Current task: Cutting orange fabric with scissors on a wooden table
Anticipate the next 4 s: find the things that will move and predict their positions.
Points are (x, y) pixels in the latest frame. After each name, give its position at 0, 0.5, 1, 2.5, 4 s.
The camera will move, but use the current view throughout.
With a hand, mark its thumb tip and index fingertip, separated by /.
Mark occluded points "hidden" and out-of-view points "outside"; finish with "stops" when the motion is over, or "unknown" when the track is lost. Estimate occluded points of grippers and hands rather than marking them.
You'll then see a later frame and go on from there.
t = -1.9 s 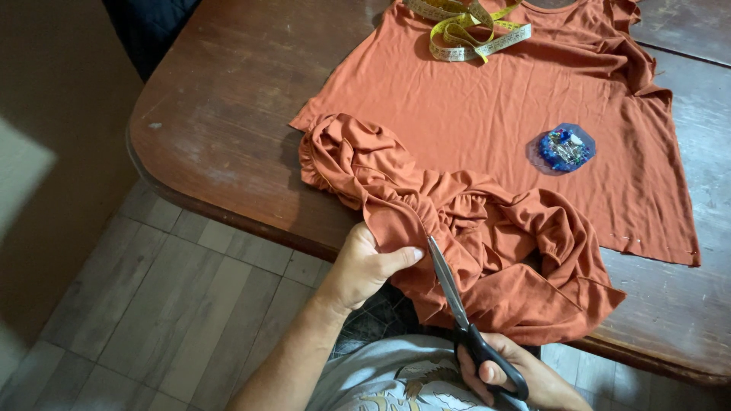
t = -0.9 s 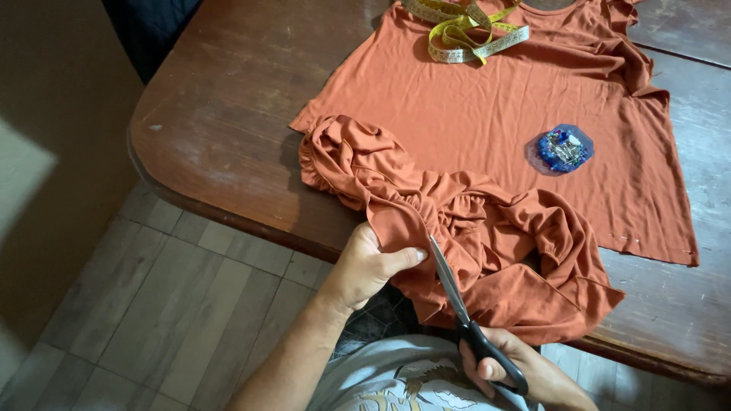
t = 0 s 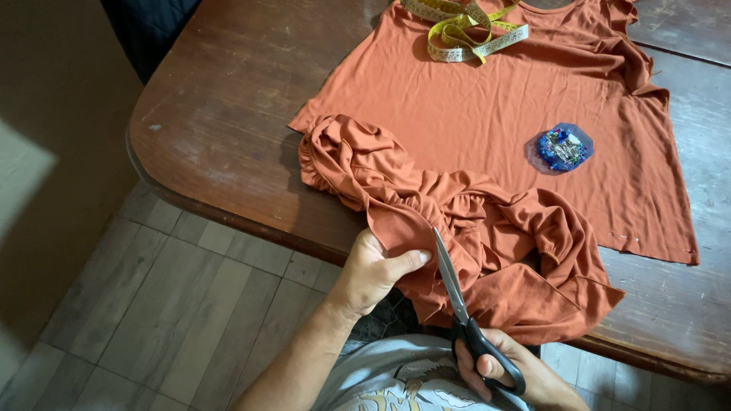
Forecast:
left hand: (429, 256)/(435, 240) (417, 240)/(416, 231) (421, 237)/(416, 232) (419, 247)/(423, 233) (424, 255)/(430, 246)
right hand: (484, 360)/(482, 383) (473, 363)/(475, 378) (468, 366)/(472, 375) (478, 364)/(479, 381) (476, 361)/(474, 371)

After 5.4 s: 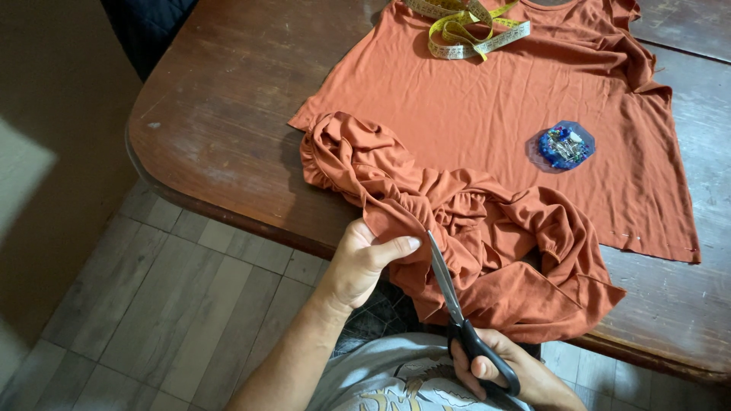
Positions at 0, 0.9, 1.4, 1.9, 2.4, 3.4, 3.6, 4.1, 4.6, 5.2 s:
left hand: (418, 242)/(423, 226) (417, 243)/(420, 231) (418, 247)/(419, 236) (420, 252)/(425, 245) (425, 259)/(433, 244) (418, 242)/(421, 226) (418, 245)/(425, 229) (418, 245)/(422, 233) (414, 246)/(421, 231) (419, 248)/(424, 239)

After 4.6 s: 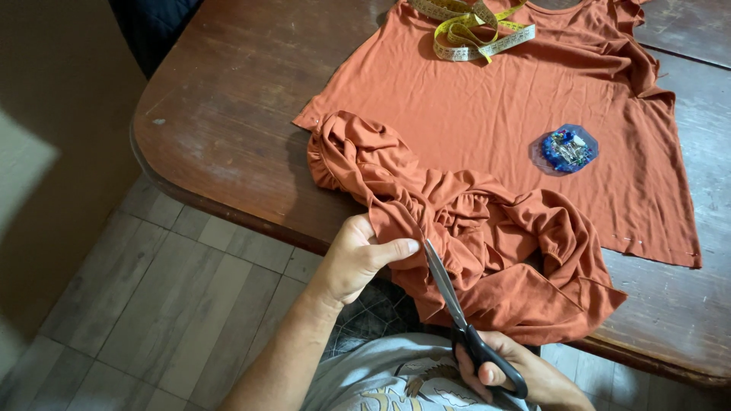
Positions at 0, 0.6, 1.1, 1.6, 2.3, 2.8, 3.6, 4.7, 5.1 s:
crumpled gathered orange fabric: (466, 235) (467, 235) (467, 235) (466, 235) (467, 236) (468, 236) (472, 238) (492, 238) (495, 240)
left hand: (418, 246)/(425, 231) (423, 248)/(428, 239) (422, 250)/(426, 237) (422, 257)/(429, 244) (426, 249)/(431, 240) (407, 222)/(406, 217) (409, 241)/(417, 227) (412, 237)/(429, 235) (434, 239)/(433, 239)
right hand: (485, 372)/(478, 380) (478, 363)/(478, 373) (481, 363)/(479, 379) (483, 365)/(479, 376) (476, 360)/(480, 378) (476, 367)/(476, 377) (472, 367)/(475, 377) (487, 368)/(483, 375) (487, 374)/(490, 385)

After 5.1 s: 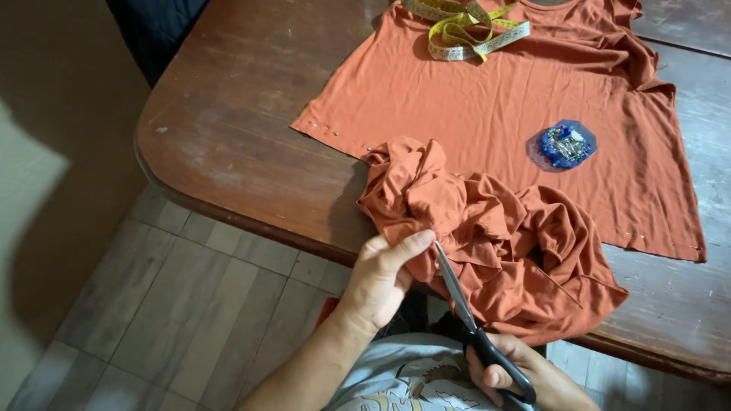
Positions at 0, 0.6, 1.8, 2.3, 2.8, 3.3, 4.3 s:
left hand: (427, 239)/(426, 239) (431, 249)/(432, 219) (431, 253)/(431, 222) (437, 260)/(441, 235) (435, 260)/(437, 236) (429, 257)/(429, 220) (430, 267)/(434, 220)
right hand: (483, 374)/(489, 385) (489, 368)/(484, 382) (485, 360)/(480, 377) (486, 362)/(479, 378) (483, 359)/(482, 379) (484, 363)/(484, 382) (490, 358)/(489, 379)

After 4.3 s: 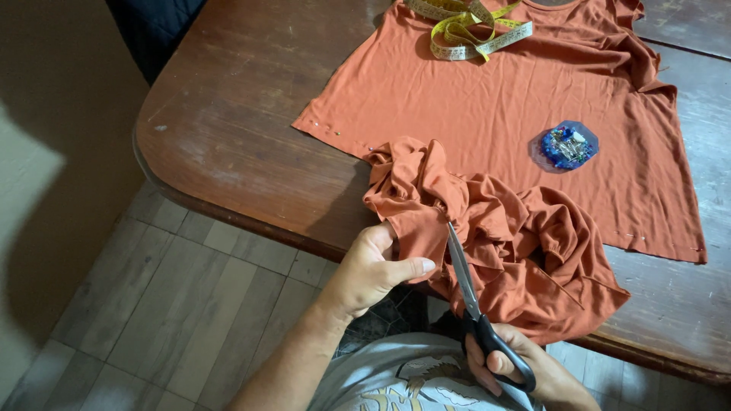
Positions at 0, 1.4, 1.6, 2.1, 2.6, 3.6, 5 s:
black-handled scissors: (476, 316) (476, 313) (476, 313) (475, 316) (474, 316) (479, 314) (452, 116)
left hand: (434, 265)/(437, 218) (435, 272)/(438, 237) (433, 272)/(436, 242) (434, 270)/(438, 233) (435, 273)/(438, 222) (435, 274)/(438, 230) (406, 242)/(410, 259)
right hand: (493, 356)/(491, 377) (485, 359)/(485, 366) (484, 356)/(487, 368) (485, 362)/(487, 371) (482, 361)/(485, 370) (491, 354)/(494, 375) (427, 169)/(458, 165)

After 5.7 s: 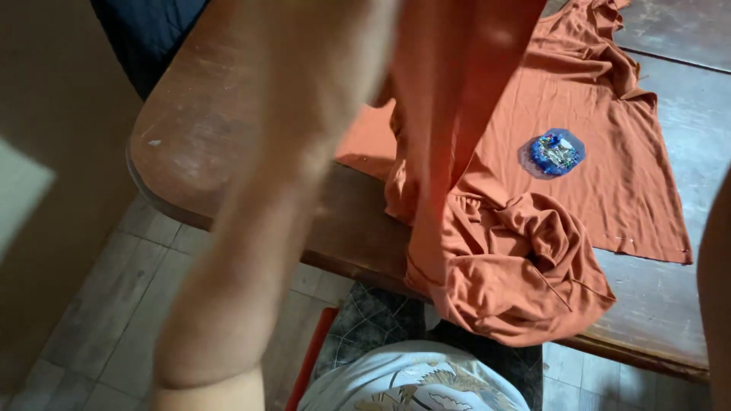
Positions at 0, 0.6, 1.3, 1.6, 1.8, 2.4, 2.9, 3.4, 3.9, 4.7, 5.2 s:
black-handled scissors: (565, 109) (626, 205) (534, 365) (505, 348) (506, 348) (516, 353) (506, 352) (504, 349) (504, 347) (498, 342) (497, 345)
crumpled gathered orange fabric: (477, 205) (489, 231) (484, 239) (485, 246) (487, 247) stops
left hand: (434, 37)/(441, 38) (456, 280)/(466, 269) (433, 243)/(439, 235) (417, 235)/(412, 231) (439, 258)/(437, 231) (449, 276)/(450, 247) (450, 276)/(448, 249) (450, 277)/(450, 246) (454, 278)/(454, 248) (451, 279)/(452, 247) (454, 270)/(456, 249)
right hand: (704, 96)/(703, 89) (573, 250)/(599, 258) (546, 400)/(532, 407) (523, 393)/(517, 405) (527, 391)/(520, 406) (544, 397)/outside (537, 395)/outside (535, 391)/(522, 408) (540, 389)/(516, 403) (522, 382)/(511, 402) (516, 383)/(512, 403)

